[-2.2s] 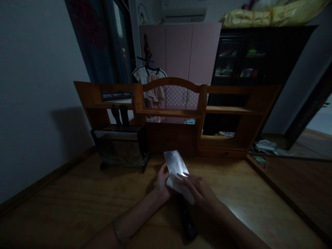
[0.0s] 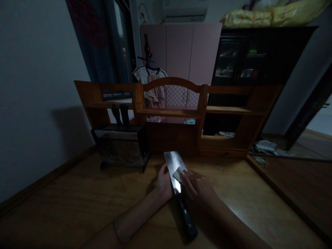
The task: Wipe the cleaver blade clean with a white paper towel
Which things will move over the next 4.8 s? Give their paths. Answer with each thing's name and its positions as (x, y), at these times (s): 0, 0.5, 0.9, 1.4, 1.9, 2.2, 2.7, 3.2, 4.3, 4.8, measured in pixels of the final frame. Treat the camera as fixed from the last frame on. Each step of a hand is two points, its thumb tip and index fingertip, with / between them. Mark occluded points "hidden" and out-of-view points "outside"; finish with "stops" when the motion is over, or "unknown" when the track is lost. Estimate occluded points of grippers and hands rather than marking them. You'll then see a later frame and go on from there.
white paper towel: (178, 175) (183, 170) (174, 175) (181, 171) (170, 181) (183, 170) (170, 180) (181, 170) (185, 168) (172, 176)
right hand: (183, 179)/(178, 179) (184, 179)/(178, 174) (179, 187)/(172, 177) (185, 178)/(180, 173) (179, 187)/(171, 179) (186, 179)/(179, 174) (177, 191)/(169, 182) (183, 180)/(178, 172) (187, 176)/(181, 172) (178, 187)/(171, 177)

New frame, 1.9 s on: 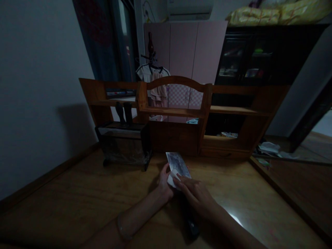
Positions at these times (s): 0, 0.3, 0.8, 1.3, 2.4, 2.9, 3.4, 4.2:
steel cleaver with black handle: (181, 174) (179, 180) (181, 174) (179, 181) (180, 180) (181, 175) (180, 180) (180, 180)
white paper towel: (173, 181) (185, 170) (172, 179) (183, 169) (187, 167) (175, 175) (188, 168) (186, 167)
right hand: (182, 186)/(174, 178) (188, 178)/(181, 174) (179, 190)/(171, 182) (185, 180)/(181, 171) (189, 176)/(184, 172) (180, 187)/(173, 177) (192, 174)/(186, 172) (190, 175)/(183, 168)

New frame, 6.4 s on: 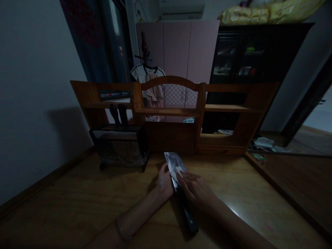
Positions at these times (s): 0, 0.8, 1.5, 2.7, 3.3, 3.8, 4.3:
white paper towel: (177, 172) (185, 168) (180, 173) (186, 171) (182, 170) (176, 172) (175, 172)
right hand: (182, 183)/(175, 177) (189, 174)/(182, 169) (185, 179)/(179, 179) (187, 176)/(187, 181) (185, 179)/(181, 177) (181, 183)/(174, 176) (181, 182)/(173, 176)

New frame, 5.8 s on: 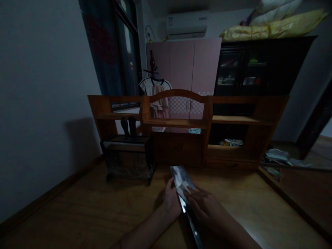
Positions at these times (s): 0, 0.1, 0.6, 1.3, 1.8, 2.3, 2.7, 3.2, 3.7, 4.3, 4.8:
white paper towel: (183, 189) (187, 188) (178, 194) (184, 189) (190, 181) (184, 188) (182, 188) (191, 189) (183, 193) (194, 192) (180, 198)
right hand: (191, 200)/(182, 194) (193, 198)/(184, 193) (187, 206)/(178, 195) (190, 203)/(182, 195) (196, 192)/(189, 183) (189, 199)/(182, 192) (189, 202)/(181, 194) (196, 198)/(192, 200) (191, 206)/(183, 202) (198, 200)/(198, 205) (191, 211)/(179, 200)

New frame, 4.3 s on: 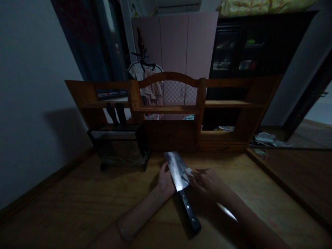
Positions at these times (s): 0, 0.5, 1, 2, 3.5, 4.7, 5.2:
white paper towel: (187, 174) (173, 179) (177, 176) (182, 171) (179, 171) (182, 180) (181, 180)
right hand: (190, 180)/(190, 184) (183, 189)/(172, 181) unknown

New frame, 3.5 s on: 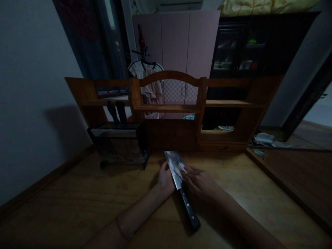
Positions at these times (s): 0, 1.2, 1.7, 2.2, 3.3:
white paper towel: (179, 169) (182, 178) (181, 178) (188, 182) (182, 180)
right hand: (186, 178)/(180, 176) (188, 182)/(188, 186) (187, 186)/(187, 188) (193, 183)/(197, 189) (191, 180)/(188, 186)

